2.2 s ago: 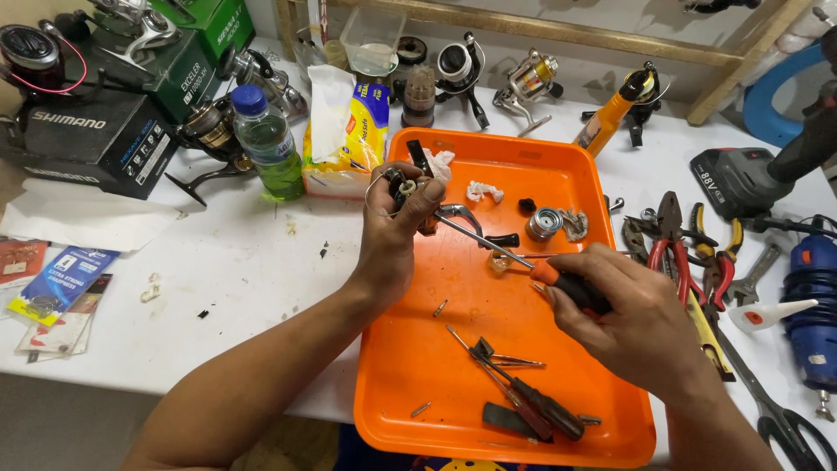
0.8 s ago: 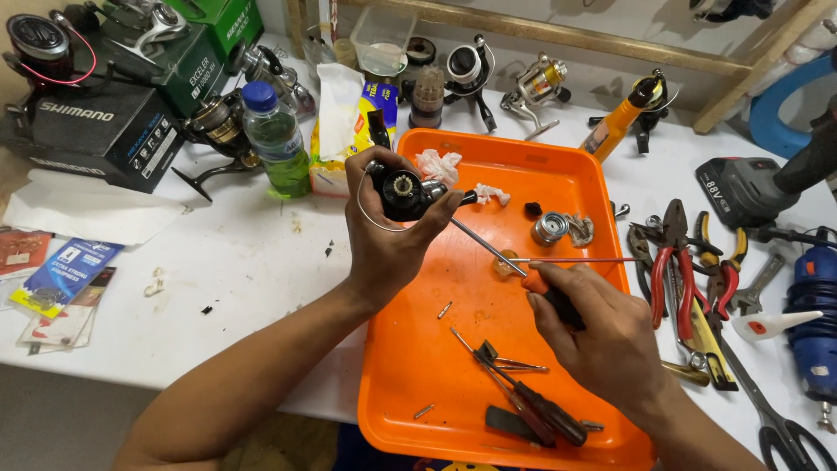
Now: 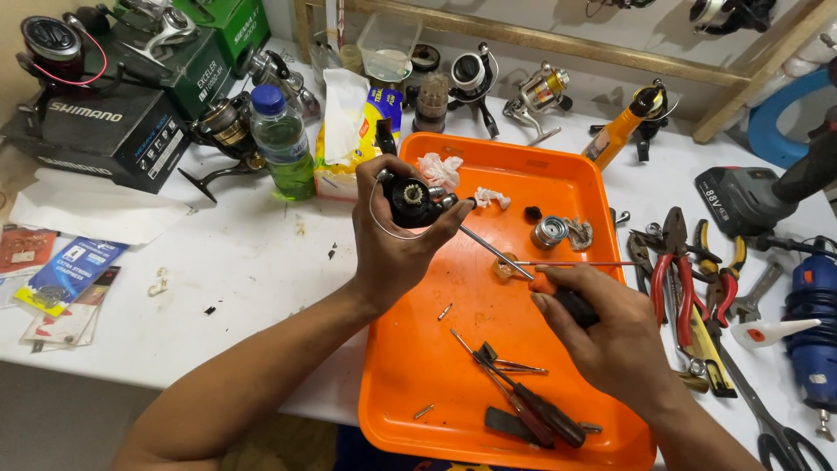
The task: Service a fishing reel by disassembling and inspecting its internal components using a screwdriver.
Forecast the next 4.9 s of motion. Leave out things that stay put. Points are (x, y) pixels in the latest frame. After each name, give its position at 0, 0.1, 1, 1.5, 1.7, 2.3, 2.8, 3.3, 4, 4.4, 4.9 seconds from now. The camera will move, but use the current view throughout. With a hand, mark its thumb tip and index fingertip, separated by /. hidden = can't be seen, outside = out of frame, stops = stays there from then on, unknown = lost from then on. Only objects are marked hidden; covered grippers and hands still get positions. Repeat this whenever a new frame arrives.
black spinning fishing reel: (411, 199) (413, 200) (405, 193) (426, 227) (434, 234) (443, 245) (451, 260) (467, 274) (480, 267) (466, 237) (472, 224)
large orange and black screwdriver: (536, 280) (538, 282) (574, 268) (538, 322) (538, 325) (541, 336) (549, 332) stops
left hand: (467, 207)/(408, 179) (468, 207)/(412, 180) (354, 159)/(453, 166) (363, 187)/(477, 213) (386, 200)/(482, 218) (395, 203)/(487, 228) (403, 226)/(500, 255) (427, 258)/(512, 264) (463, 260)/(513, 231) (463, 207)/(476, 211) (493, 244)/(482, 205)
right hand: (539, 302)/(543, 275) (539, 301)/(540, 280) (579, 285)/(577, 282) (547, 332)/(548, 323) (547, 338)/(544, 328) (546, 344)/(547, 332) (547, 317)/(547, 306) (549, 294)/(542, 286) (564, 261)/(550, 244) (566, 260)/(564, 251) (566, 258)/(564, 252)

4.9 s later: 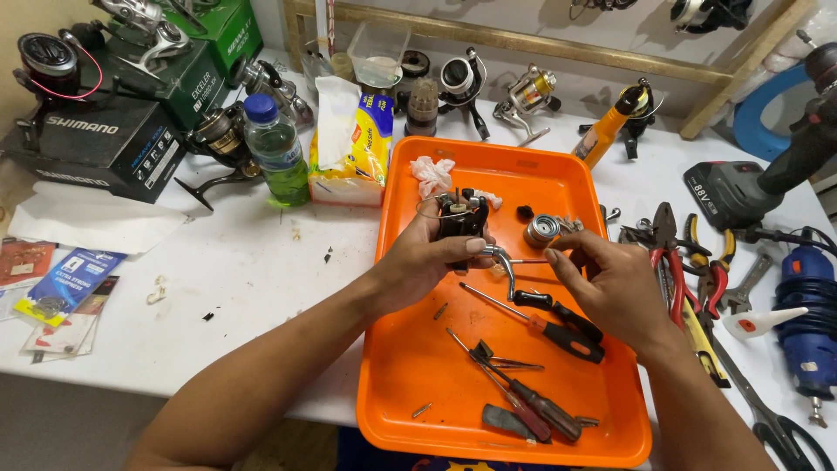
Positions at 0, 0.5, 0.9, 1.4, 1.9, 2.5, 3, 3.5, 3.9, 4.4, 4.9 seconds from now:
black spinning fishing reel: (460, 225) (461, 232) (478, 265) (493, 305) (495, 315) (496, 312) (507, 289) (512, 298) (512, 300) (501, 321) (497, 330)
left hand: (481, 243)/(470, 206) (489, 260)/(463, 200) (498, 281)/(515, 212) (494, 303)/(527, 270) (497, 315)/(535, 284) (491, 310)/(532, 285) (501, 284)/(525, 260) (503, 298)/(531, 270) (503, 298)/(531, 270) (504, 327)/(539, 291) (507, 340)/(543, 302)
right hand: (553, 255)/(552, 250) (546, 283)/(548, 283) (549, 281)/(542, 249) (525, 318)/(521, 307) (528, 333)/(508, 318) (528, 340)/(501, 313) (512, 302)/(505, 270) (517, 298)/(522, 296) (514, 309)/(518, 295) (539, 337)/(509, 318) (538, 347)/(529, 341)

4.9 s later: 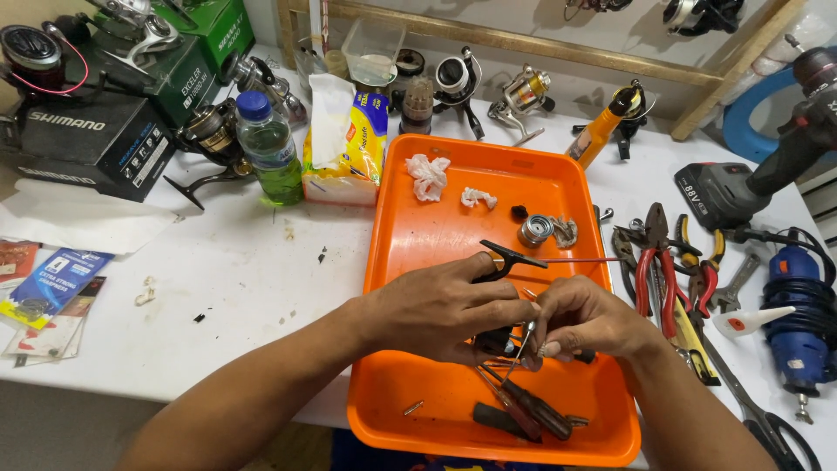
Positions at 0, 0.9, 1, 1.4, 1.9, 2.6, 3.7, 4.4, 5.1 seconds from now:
black spinning fishing reel: (498, 336) (382, 164) (377, 154) (379, 179) (386, 186) (380, 186) (415, 182) (466, 270) (460, 269)
small black screwdriver with orange collar: (565, 321) (565, 321) (565, 321) (565, 321) (565, 321) (565, 321) (565, 321) (564, 300) (552, 307)
small round washer: hidden hidden hidden (450, 230) (457, 213) stops
left hand: (508, 347)/(546, 309) (411, 180)/(383, 119) (394, 165)/(374, 119) (358, 157)/(389, 131) (360, 153)/(418, 144) (340, 160)/(423, 160) (377, 181)/(450, 139) (482, 331)/(506, 236) (483, 317)/(498, 227)
right hand: (539, 353)/(530, 347) (497, 227)/(489, 229) (475, 226)/(471, 224) (452, 221)/(451, 225) (495, 296)/(491, 288) (413, 190)/(419, 188) (520, 185)/(522, 170) (567, 311)/(588, 315) (558, 324)/(554, 301)

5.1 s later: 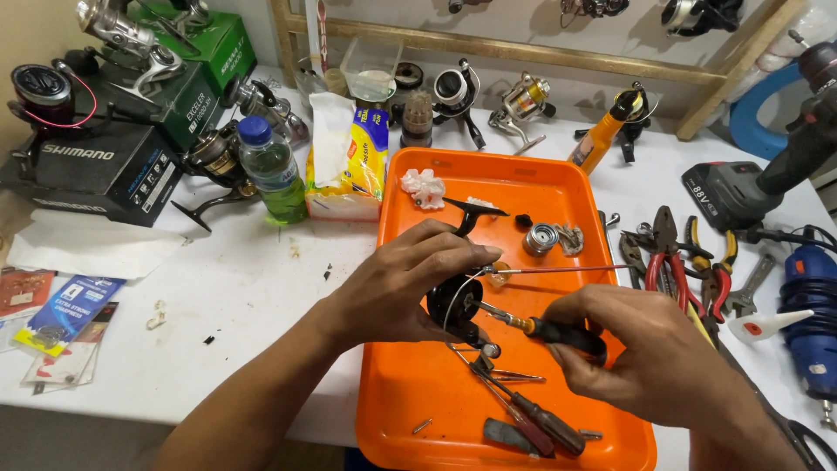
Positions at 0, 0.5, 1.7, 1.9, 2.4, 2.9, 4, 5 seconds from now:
black spinning fishing reel: (455, 298) (461, 305) (464, 308) (461, 306) (460, 294) (464, 297) (460, 290) (455, 281)
small black screwdriver with orange collar: (552, 331) (539, 323) (528, 319) (526, 318) (530, 307) (534, 304) (534, 302) (524, 296)
left hand: (480, 345)/(491, 257) (487, 332)/(498, 260) (480, 289)/(499, 268) (484, 299)/(494, 264) (487, 306)/(489, 249) (487, 297)/(494, 252) (478, 288)/(487, 245) (471, 290)/(490, 232)
right hand: (558, 348)/(553, 325) (544, 328)/(536, 318) (528, 313)/(519, 324) (524, 326)/(514, 312) (552, 306)/(531, 283) (557, 287)/(536, 284) (536, 316)/(543, 262) (518, 309)/(506, 269)

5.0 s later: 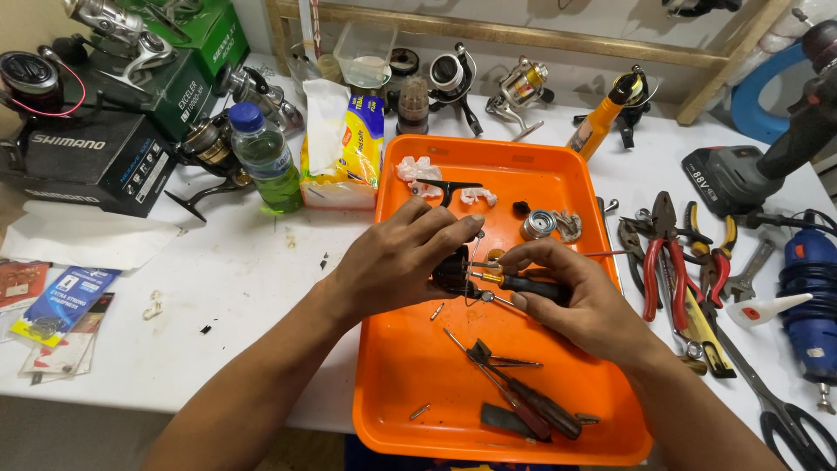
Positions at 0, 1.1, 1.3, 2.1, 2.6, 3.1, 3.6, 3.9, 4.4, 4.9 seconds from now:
black spinning fishing reel: (452, 270) (355, 197) (353, 198) (360, 200) (359, 196) (356, 198) (366, 207) (415, 262) (436, 281) (433, 253)
small black screwdriver with orange collar: (523, 284) hidden hidden hidden hidden hidden (452, 213) (540, 298) (551, 311) (551, 311)
left hand: (469, 279)/(487, 219) (413, 227)/(368, 140) (414, 234)/(368, 140) (415, 235)/(374, 144) (414, 226)/(369, 138) (414, 225)/(366, 138) (423, 249)/(381, 148) (454, 308)/(444, 212) (463, 336)/(458, 233) (457, 318)/(457, 216)
right hand: (517, 298)/(505, 257) (428, 242)/(432, 244) (408, 250)/(414, 249) (407, 250)/(419, 248) (387, 253)/(404, 253) (405, 233)/(406, 227) (452, 229)/(461, 226) (533, 307)/(522, 282) (531, 278)/(538, 283) (529, 252)/(522, 224)

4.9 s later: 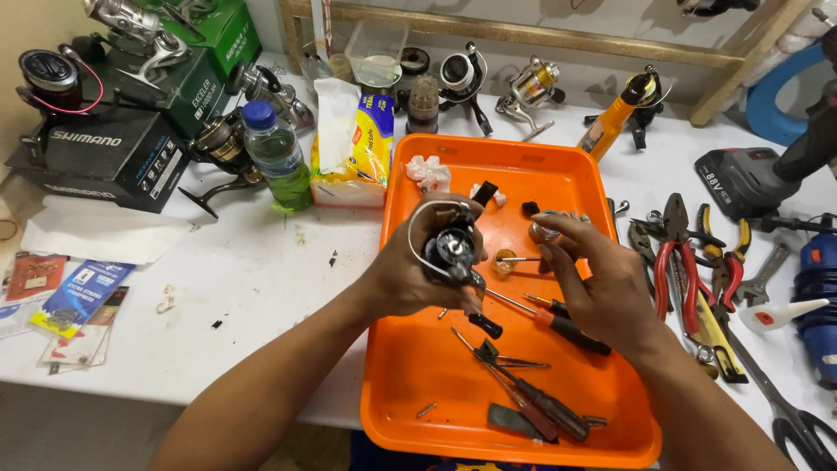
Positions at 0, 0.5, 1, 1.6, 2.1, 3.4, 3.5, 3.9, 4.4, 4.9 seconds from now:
black spinning fishing reel: (451, 250) (431, 211) (404, 201) (426, 212) (433, 228) (459, 265) (469, 276) (467, 285) (465, 281) (468, 290)
silver socket wrench: hidden hidden hidden hidden hidden (691, 301) (686, 296) (741, 218) (557, 320) (520, 314)
red-handled pliers: (676, 241) (676, 241) (676, 241) (676, 241) (676, 241) (655, 247) (655, 246) (644, 242) stops
left hand: (475, 315)/(476, 213) (406, 226)/(460, 177) (359, 156)/(430, 184) (405, 190)/(442, 190) (447, 238)/(455, 209) (486, 312)/(492, 253) (491, 327)/(500, 268) (496, 328)/(497, 268) (496, 296)/(498, 251) (492, 293)/(498, 260)
right hand: (546, 251)/(540, 222) (594, 221)/(594, 206) (653, 201)/(660, 173) (701, 214)/(704, 213) (706, 235)/(711, 239) (668, 232)/(673, 237) (669, 230)/(678, 236) (752, 177)/(747, 190) (558, 319)/(549, 322) (513, 315)/(508, 337)

